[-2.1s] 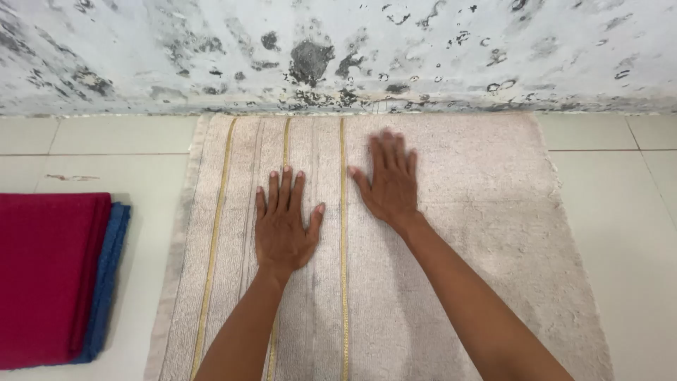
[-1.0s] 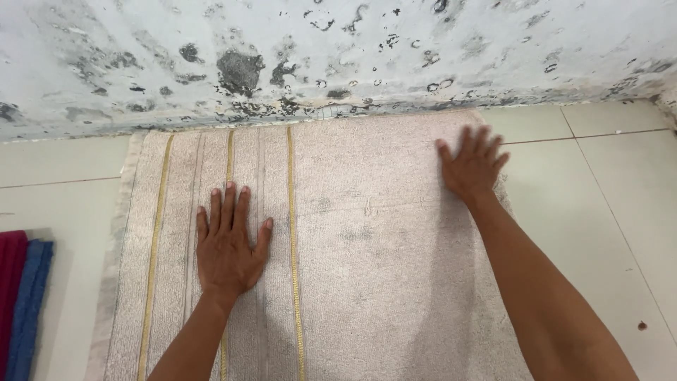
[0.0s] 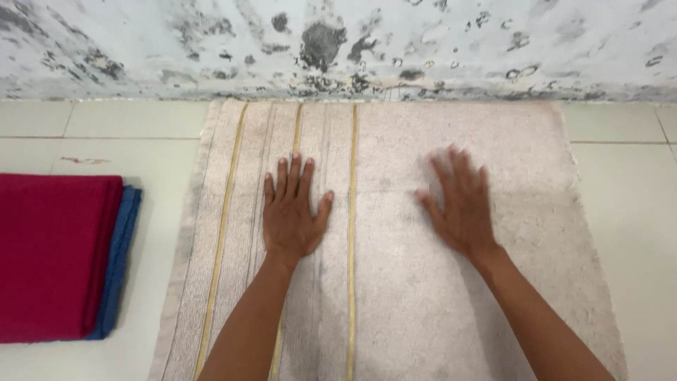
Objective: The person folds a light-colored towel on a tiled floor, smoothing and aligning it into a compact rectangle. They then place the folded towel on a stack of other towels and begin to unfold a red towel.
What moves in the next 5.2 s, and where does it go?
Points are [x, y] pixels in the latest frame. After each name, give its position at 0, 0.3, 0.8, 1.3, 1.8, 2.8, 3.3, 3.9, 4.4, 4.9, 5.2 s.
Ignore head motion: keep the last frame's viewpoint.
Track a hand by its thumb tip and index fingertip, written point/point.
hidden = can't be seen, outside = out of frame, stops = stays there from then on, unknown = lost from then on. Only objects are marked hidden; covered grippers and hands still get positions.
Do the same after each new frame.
beige towel with yellow stripes: [386, 259] [386, 259] [386, 259] [386, 259] [386, 259] [394, 271] [385, 246] [392, 256] [395, 317] [401, 329] [402, 314]
left hand: [329, 194]/[308, 159] [329, 197]/[307, 162] [326, 259]/[303, 223] [268, 348]/[255, 301] outside outside [207, 346]/[196, 354] outside outside outside [116, 332]/[119, 354]
right hand: [421, 194]/[436, 157] [435, 226]/[450, 186] [424, 272]/[435, 231] [486, 348]/[489, 305] outside outside [596, 325]/[598, 325] [620, 365]/[619, 366] outside outside outside

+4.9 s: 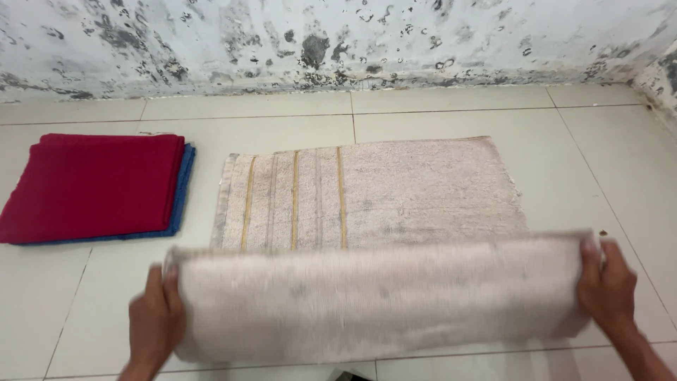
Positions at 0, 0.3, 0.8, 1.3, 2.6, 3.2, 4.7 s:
beige towel with yellow stripes: [376, 254] [375, 240] [372, 229] [370, 229] [359, 237] [351, 222] [359, 231]
left hand: [172, 275]/[172, 284] [180, 194]/[179, 213] [184, 153]/[184, 173] [201, 152]/[203, 168] [283, 144]/[278, 136] [344, 139]/[334, 145] [341, 191]/[321, 163]
right hand: [587, 246]/[590, 257] [568, 176]/[570, 187] [550, 138]/[552, 149] [512, 133]/[514, 146] [498, 131]/[502, 139] [500, 136]/[498, 149] [491, 138]/[501, 142]

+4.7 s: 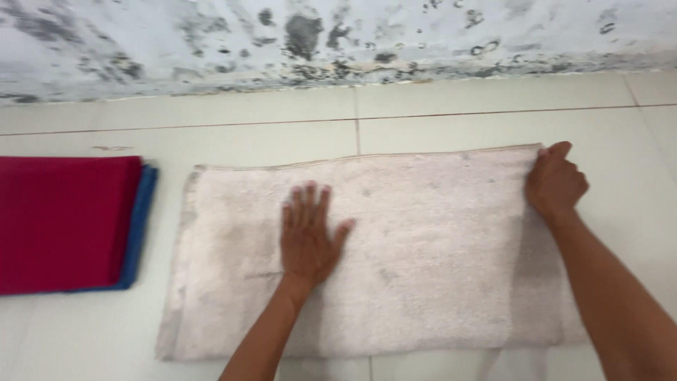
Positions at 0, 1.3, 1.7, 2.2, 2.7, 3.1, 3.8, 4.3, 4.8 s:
left hand: [347, 224]/[322, 188] [315, 309]/[271, 250] [286, 307]/[238, 257] [215, 314]/[172, 318] [199, 329]/[166, 325] [293, 324]/[291, 307] [308, 295]/[279, 259] [252, 237]/[219, 218] [305, 258]/[281, 216]
right hand: [540, 151]/[552, 155] [353, 289]/[364, 247] [522, 283]/[553, 253] [556, 286]/[583, 303] [568, 303]/[596, 313] [466, 299]/[485, 272] [429, 305]/[445, 273] stops

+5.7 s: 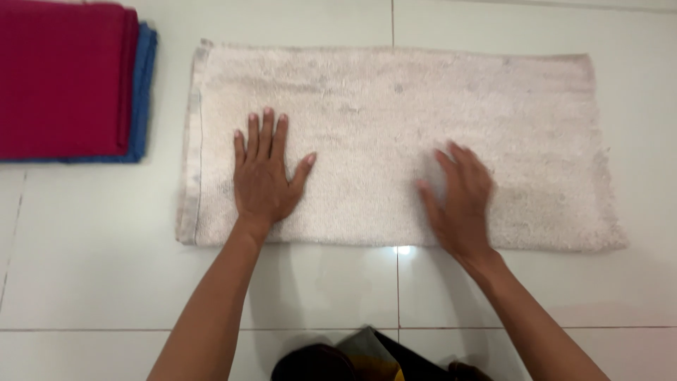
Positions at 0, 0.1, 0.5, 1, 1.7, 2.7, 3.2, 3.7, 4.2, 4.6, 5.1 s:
beige towel with yellow stripes: [398, 146] [398, 146] [398, 146] [398, 146] [398, 146] [399, 154] [397, 157] [399, 156] [403, 159] [401, 154] [400, 149]
left hand: [310, 156]/[281, 116] [310, 156]/[281, 116] [311, 162]/[281, 123] [311, 173]/[279, 133] [225, 91]/[192, 70] [206, 53]/[211, 77] [199, 58]/[202, 78] [220, 108]/[220, 102] [238, 157]/[246, 155] [231, 146]/[234, 148] [197, 78]/[183, 63]
right hand: [419, 187]/[439, 155] [380, 189]/[396, 149] [362, 172]/[378, 135] [365, 164]/[378, 122] [366, 168]/[377, 130] stops

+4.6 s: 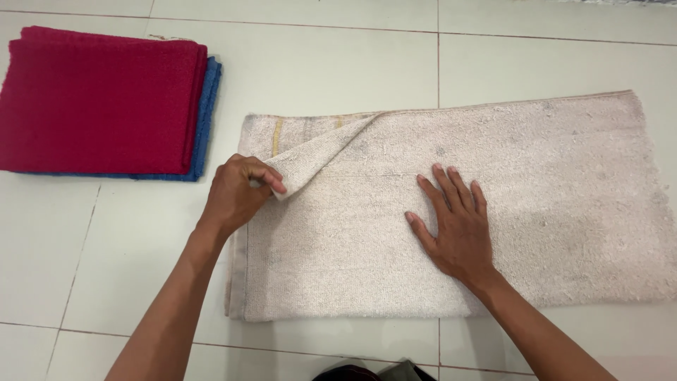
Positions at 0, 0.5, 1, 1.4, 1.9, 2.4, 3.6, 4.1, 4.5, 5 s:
left hand: [276, 190]/[278, 193] [249, 126]/[237, 111] [311, 162]/[291, 127] [317, 188]/[297, 151] [307, 188]/[284, 153] [419, 183]/[403, 140] [420, 183]/[402, 141] [425, 183]/[407, 140] stops
right hand: [409, 218]/[421, 180] [411, 217]/[421, 179] [409, 217]/[420, 179] [425, 207]/[439, 170] [592, 208]/[622, 185] [439, 204]/[451, 162] [536, 179]/[549, 139] [598, 225]/[627, 186] [594, 244]/[619, 208] [626, 256]/[659, 221]

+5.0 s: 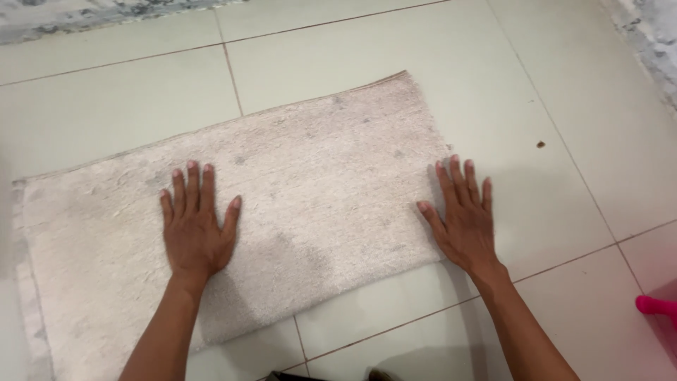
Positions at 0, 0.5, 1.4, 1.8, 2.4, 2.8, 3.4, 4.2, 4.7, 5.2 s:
left hand: [236, 200]/[205, 165] [269, 214]/[250, 177] [92, 271]/[39, 251] [133, 296]/[98, 267] [99, 307]/[54, 282] [181, 282]/[136, 252] [198, 275]/[161, 245] [196, 274]/[161, 244] [195, 274]/[161, 243] [223, 239]/[186, 207]
right hand: [421, 205]/[438, 167] [340, 212]/[355, 164] [304, 239]/[307, 195] [303, 240]/[306, 198] [296, 244]/[304, 201] [263, 277]/[268, 228] [285, 246]/[293, 196] [321, 210]/[338, 164] [309, 190]/[326, 143] [301, 199]/[314, 156]

